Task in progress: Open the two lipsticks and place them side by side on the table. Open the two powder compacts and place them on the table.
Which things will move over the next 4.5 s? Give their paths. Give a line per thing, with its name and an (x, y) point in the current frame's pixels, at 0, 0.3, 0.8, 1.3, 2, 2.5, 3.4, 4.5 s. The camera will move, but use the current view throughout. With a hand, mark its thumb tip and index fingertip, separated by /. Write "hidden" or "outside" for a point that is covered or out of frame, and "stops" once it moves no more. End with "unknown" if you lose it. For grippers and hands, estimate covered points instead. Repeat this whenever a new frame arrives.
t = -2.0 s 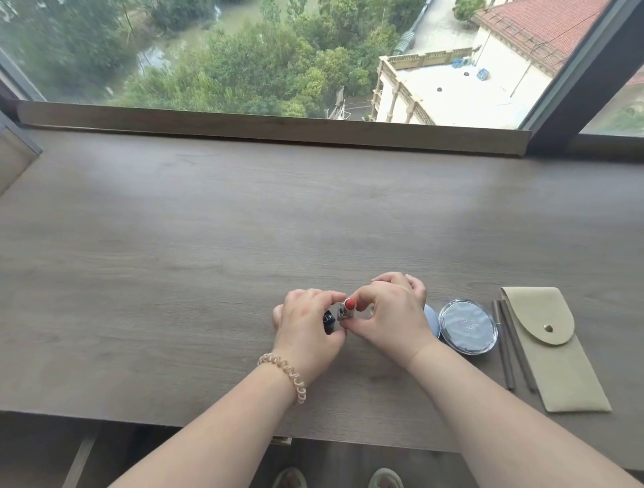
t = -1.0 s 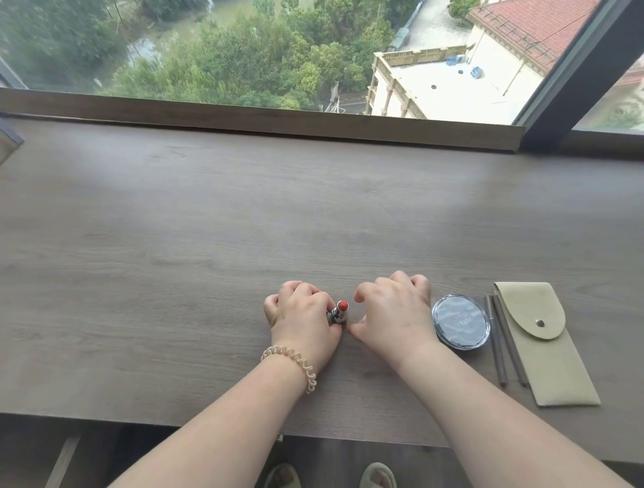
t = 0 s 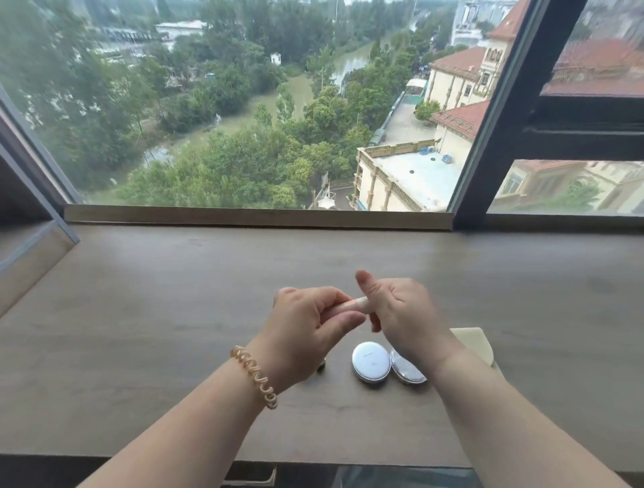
pink lip gloss tube: (337, 310) (347, 309) (341, 312) (326, 319) (300, 373) (311, 377) hidden (312, 380)
lip gloss cap with applicator: (359, 304) (361, 303) (357, 309) (373, 319) (343, 365) (328, 374) stops
matte silver powder compact: (370, 361) (370, 361) (370, 361) (370, 361) (370, 361) (370, 361) (370, 361) (435, 338)
left hand: (363, 312)/(354, 316) (361, 289)/(370, 320) (347, 294)/(345, 324) (325, 300)/(327, 331) (309, 384)/(307, 377) (319, 378)/(314, 375) (313, 355)/(293, 334) (466, 360)/(432, 321)
right hand: (355, 266)/(347, 317) (363, 276)/(377, 310) (348, 308)/(351, 315) (367, 328)/(372, 318) (338, 371)/(343, 369) (324, 381)/(330, 375) (374, 374)/(381, 333) (464, 359)/(426, 318)

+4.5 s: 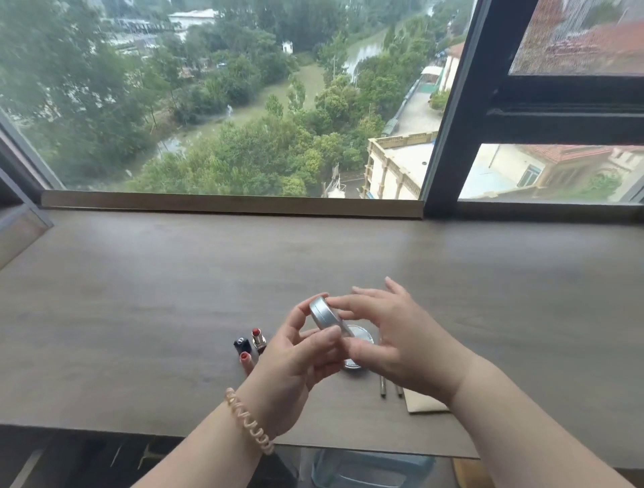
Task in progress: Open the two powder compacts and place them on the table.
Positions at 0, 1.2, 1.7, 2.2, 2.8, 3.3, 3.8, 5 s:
matte silver powder compact: (327, 318) (296, 328) (299, 350) (297, 364) (290, 361) (299, 357) stops
shiny clear-lidded powder compact: (357, 342) (357, 342) (357, 342) (357, 342) (357, 342) (350, 347) (361, 336) (373, 310)
left hand: (344, 339)/(336, 302) (293, 340)/(328, 325) (299, 361)/(307, 343) (295, 378)/(299, 363) (295, 373)/(288, 369) (319, 364)/(308, 357) (354, 348)/(339, 340) (403, 343)/(384, 298)
right hand: (337, 337)/(319, 298) (336, 275)/(322, 294) (318, 303)/(331, 327) (324, 338)/(330, 333) (303, 404)/(308, 366) (343, 366)/(349, 320) (354, 350)/(361, 308) (377, 321)/(370, 291)

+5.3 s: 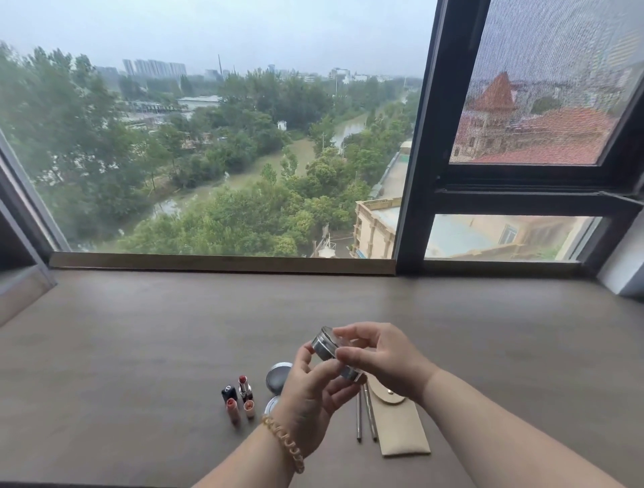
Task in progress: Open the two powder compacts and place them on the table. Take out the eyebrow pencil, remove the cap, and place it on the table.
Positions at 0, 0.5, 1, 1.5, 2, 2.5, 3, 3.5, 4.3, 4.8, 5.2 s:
shiny clear-lidded powder compact: (333, 351) (323, 350) (320, 347) (327, 361) (328, 388) (325, 401) (328, 406) (331, 412) stops
gray-brown eyebrow pencil: (358, 418) (358, 418) (358, 418) (358, 418) (358, 418) (358, 418) (358, 418) (357, 402) (375, 337) (377, 316) (394, 327)
left hand: (353, 368)/(343, 337) (341, 363)/(338, 339) (350, 359)/(336, 340) (337, 379)/(346, 358) (328, 410)/(325, 412) (326, 417)/(324, 421) (329, 423)/(333, 438) (319, 426)/(322, 439) (330, 344)/(325, 338) (357, 335)/(361, 340) (372, 337)/(377, 356)
right hand: (334, 355)/(330, 334) (326, 348)/(320, 335) (321, 347)/(322, 333) (330, 339)/(335, 349) (332, 343)/(340, 364) (345, 369)/(354, 366) (379, 408)/(376, 415) (356, 409)/(370, 409) (390, 341)/(388, 337) (384, 300)/(381, 304) (389, 313)/(385, 328)

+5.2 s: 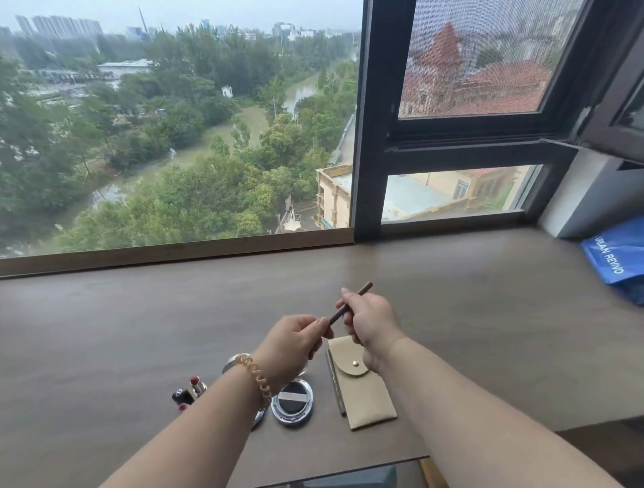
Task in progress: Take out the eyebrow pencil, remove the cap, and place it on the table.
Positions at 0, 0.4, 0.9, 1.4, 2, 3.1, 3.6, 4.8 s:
gray-brown eyebrow pencil: (347, 306) (351, 312) (435, 289) (345, 362) (320, 368) (326, 401) stops
brown eyebrow pencil: (335, 382) (335, 382) (335, 382) (335, 382) (335, 382) (365, 319) (424, 311) (325, 382)
gray-brown pencil cap: hidden hidden (291, 348) (304, 369) (315, 386) (321, 405) (321, 405) hidden
brown pencil cap: hidden hidden hidden hidden hidden hidden (337, 367) (321, 392)
left hand: (327, 318)/(333, 338) (336, 318)/(338, 344) (287, 339)/(287, 358) (310, 391)/(311, 398) (320, 388)/(309, 388) (350, 341)/(350, 343) (337, 363)/(333, 390) (332, 388)/(318, 372)
right hand: (343, 289)/(340, 306) (352, 301)/(346, 309) (434, 280)/(426, 286) (335, 373)/(332, 352) (323, 412)/(315, 366) (371, 300)/(372, 308) (423, 298)/(417, 310) (345, 410)/(349, 372)

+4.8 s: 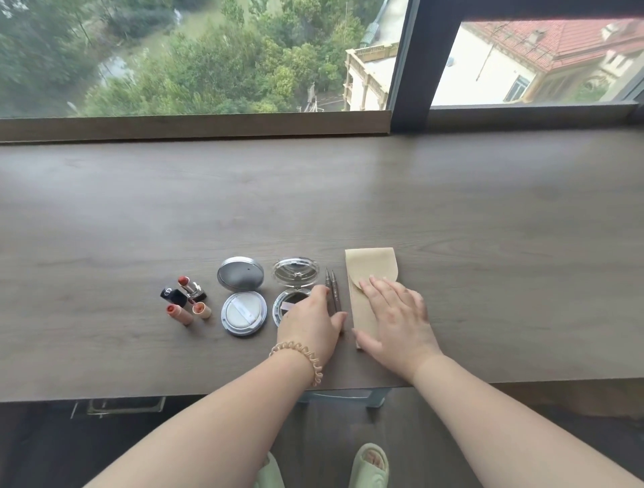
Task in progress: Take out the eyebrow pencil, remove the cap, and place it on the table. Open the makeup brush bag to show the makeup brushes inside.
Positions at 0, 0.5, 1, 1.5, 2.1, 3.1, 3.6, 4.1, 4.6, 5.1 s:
beige makeup brush pouch: (373, 296) (376, 298) (396, 279) (422, 297) (388, 346) (384, 345) (411, 333) (390, 323) (391, 327) (407, 358)
bunch of makeup brushes: hidden hidden hidden hidden (421, 287) hidden hidden hidden (421, 267) (429, 270)
left hand: (343, 307)/(328, 287) (334, 304)/(328, 288) (372, 276)/(346, 251) (413, 288)/(420, 275) (391, 348)/(394, 318) (379, 340)/(378, 331) (389, 329)/(385, 337) (382, 321)/(369, 329) (389, 331)/(397, 302) (409, 368)/(402, 327)
right hand: (356, 331)/(365, 289) (369, 293)/(373, 272) (399, 260)/(394, 267) (404, 262)/(405, 265) (425, 211)/(427, 208) (411, 314)/(419, 312) (433, 318)/(439, 315) (411, 300)/(418, 301) (408, 282)/(412, 279) (430, 250)/(429, 245)

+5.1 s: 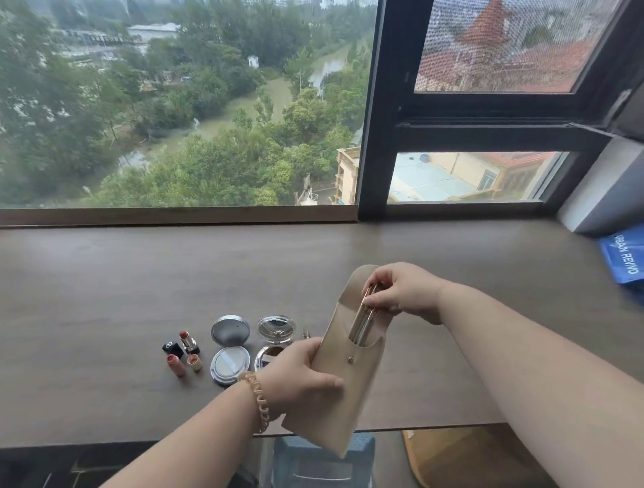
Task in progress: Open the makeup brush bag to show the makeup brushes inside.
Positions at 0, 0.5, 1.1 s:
bunch of makeup brushes: (364, 317) (346, 314) (337, 324)
left hand: (347, 386)/(346, 359) (349, 375)/(350, 359) (347, 368)/(319, 365)
right hand: (365, 303)/(363, 299) (361, 349)/(373, 331) (351, 367)/(350, 343)

